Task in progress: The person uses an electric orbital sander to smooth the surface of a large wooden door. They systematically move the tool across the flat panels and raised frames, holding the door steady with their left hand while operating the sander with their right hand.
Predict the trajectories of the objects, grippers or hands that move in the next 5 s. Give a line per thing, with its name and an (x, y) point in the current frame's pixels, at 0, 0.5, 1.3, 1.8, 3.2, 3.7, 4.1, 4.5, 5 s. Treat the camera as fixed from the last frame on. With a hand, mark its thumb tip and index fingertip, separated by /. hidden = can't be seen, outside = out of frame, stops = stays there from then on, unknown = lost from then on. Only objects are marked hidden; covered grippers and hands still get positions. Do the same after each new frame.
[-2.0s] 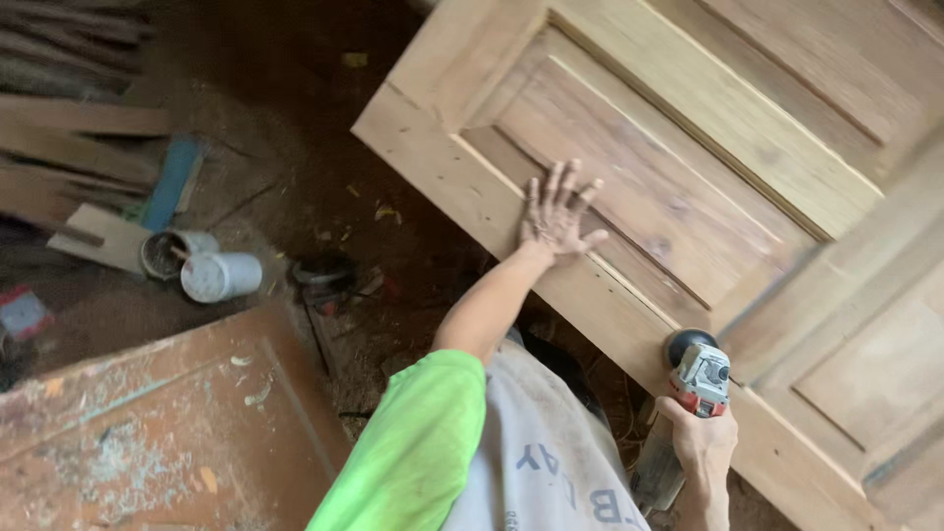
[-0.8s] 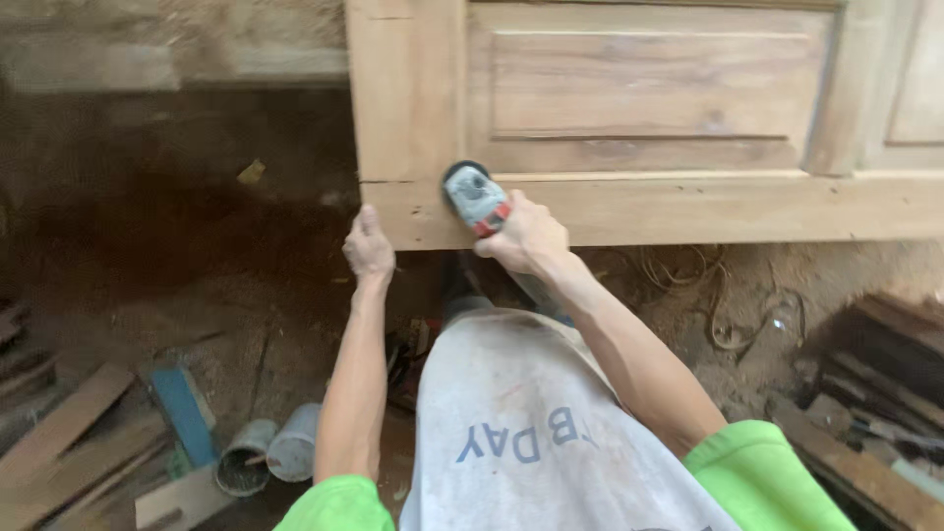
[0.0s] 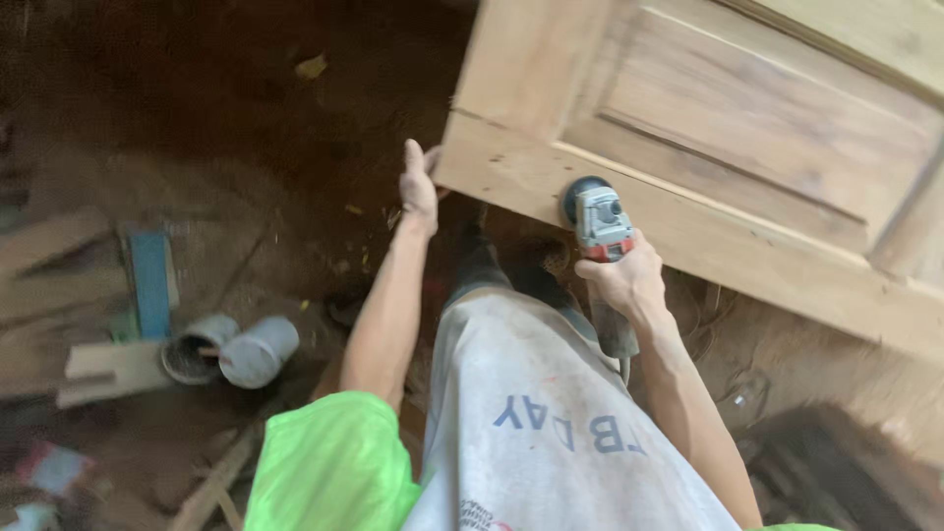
grey and red electric sander: (606, 252) (484, 198) (527, 242) (722, 327) outside (605, 69) outside outside outside
left hand: (407, 145)/(448, 147) (384, 189)/(449, 175) (419, 156)/(464, 165) (484, 134)/(456, 142) (483, 61)/(465, 106) (490, 52)/(472, 95) (485, 46)/(468, 88) (479, 40)/(466, 86) outside
right hand: (581, 266)/(614, 238) (467, 225)/(479, 190) (501, 263)/(534, 233) (693, 330)/(712, 322) outside (585, 82)/(616, 61) outside outside outside

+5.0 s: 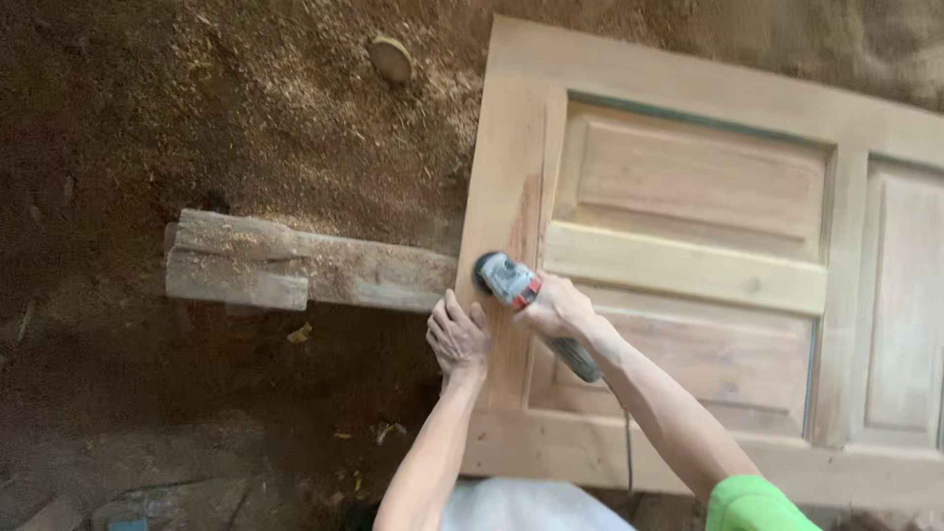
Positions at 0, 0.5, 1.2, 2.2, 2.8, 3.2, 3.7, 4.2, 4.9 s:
grey and red electric sander: (529, 299) (544, 85) (553, 192) (572, 77) (590, 151) (601, 76) (554, 214) (672, 393) outside
left hand: (476, 305)/(447, 292) (480, 315)/(450, 303) (479, 312)/(450, 301) (479, 314)/(450, 301) (479, 312)/(451, 299) (480, 313)/(452, 298) (486, 311)/(459, 300) (470, 317)/(443, 305) (547, 434)/(543, 394)
right hand: (520, 320)/(528, 291) (524, 106)/(534, 99) (540, 215)/(545, 203) (549, 103)/(559, 94) (576, 171)/(583, 167) (576, 90)/(585, 81) (543, 232)/(553, 217) (666, 388)/(658, 374) outside

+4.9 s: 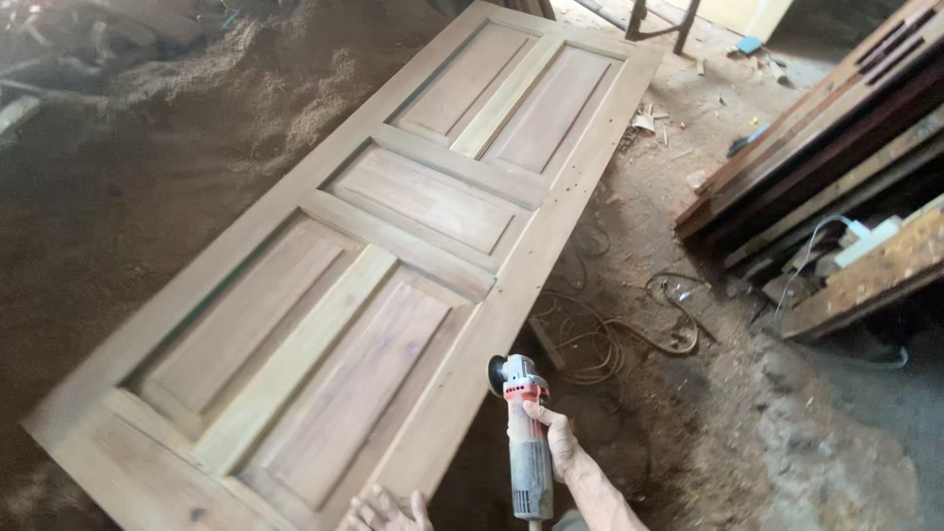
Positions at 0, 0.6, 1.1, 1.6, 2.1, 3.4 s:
grey and red electric sander: (524, 410) (747, 298) (789, 239) (774, 154) (740, 100) (709, 62)
left hand: (415, 490)/(370, 483) (574, 320)/(526, 314) (630, 249)/(593, 234) (637, 209)/(602, 200) (641, 163)/(609, 158) (686, 81)/(664, 79)
right hand: (528, 401)/(513, 421) (756, 303)/(731, 314) (797, 242)/(777, 252) (779, 152)/(764, 161) (743, 98)/(732, 107) (716, 57)/(704, 68)

